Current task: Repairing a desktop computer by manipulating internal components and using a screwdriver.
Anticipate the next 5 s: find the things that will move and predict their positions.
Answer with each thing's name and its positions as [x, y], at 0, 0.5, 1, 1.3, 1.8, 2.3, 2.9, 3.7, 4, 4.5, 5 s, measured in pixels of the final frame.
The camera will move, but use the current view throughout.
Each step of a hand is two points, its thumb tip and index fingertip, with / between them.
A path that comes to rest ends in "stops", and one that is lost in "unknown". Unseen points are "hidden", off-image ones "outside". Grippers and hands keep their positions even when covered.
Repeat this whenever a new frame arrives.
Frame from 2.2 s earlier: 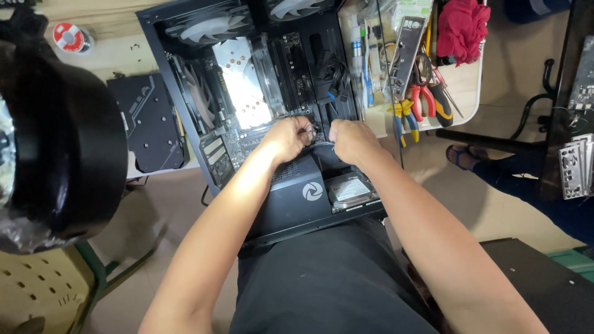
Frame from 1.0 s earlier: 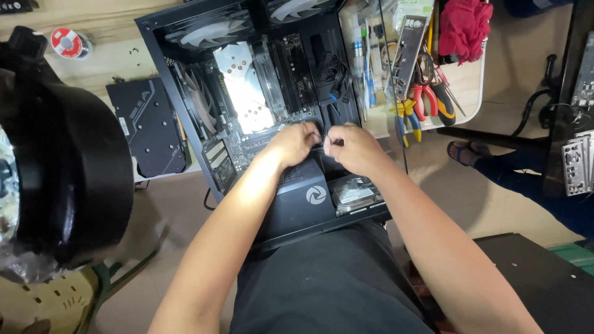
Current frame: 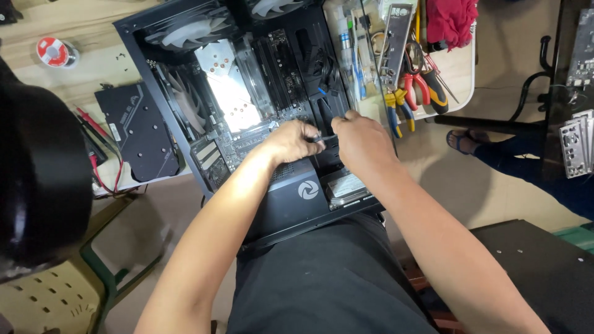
black front-panel cable bundle: [324, 138] [321, 146] [315, 147] [319, 151] [320, 155] [306, 135] [301, 144] [307, 148] [308, 144] stops
left hand: [322, 148]/[323, 145] [316, 151]/[321, 142] [307, 140]/[312, 141] [308, 146]/[315, 145] [305, 147]/[318, 152] [307, 141]/[303, 135] [289, 139]/[291, 139] [293, 136]/[297, 138] [292, 142]/[297, 142] stops
right hand: [342, 134]/[339, 128] [338, 147]/[337, 148] [340, 171]/[341, 167] [337, 150]/[337, 137] [328, 141]/[327, 130] [311, 135]/[309, 131] [321, 156]/[320, 149] [328, 152]/[327, 151] [328, 145]/[325, 141] [318, 131]/[311, 131] [319, 130]/[309, 133]

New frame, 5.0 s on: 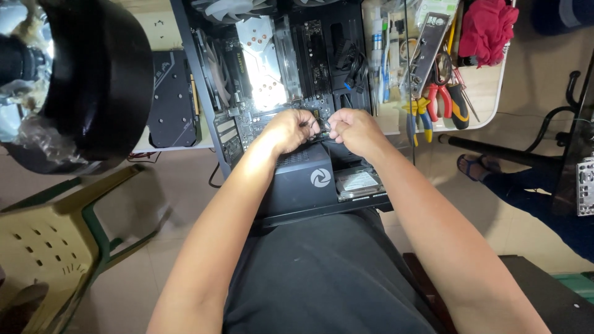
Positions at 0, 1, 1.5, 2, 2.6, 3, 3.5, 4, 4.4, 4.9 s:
black front-panel cable bundle: [323, 133] [324, 133] [324, 132] [323, 127] [324, 127] [324, 133] [329, 126] [330, 129] [327, 124] [329, 119]
left hand: [310, 131]/[315, 135] [311, 132]/[316, 135] [313, 131]/[317, 133] [319, 123]/[324, 118] [317, 120]/[322, 121] [316, 113]/[320, 121] [319, 125]/[324, 125] [323, 135]/[330, 129] [319, 125]/[323, 127] [321, 118]/[324, 125]
right hand: [337, 124]/[328, 126] [336, 126]/[327, 128] [336, 126]/[327, 127] [336, 126]/[327, 129] [337, 127]/[328, 129] [338, 126]/[330, 130] [342, 123]/[335, 125] [343, 124]/[334, 125] [342, 119]/[332, 115] [337, 115]/[333, 112]

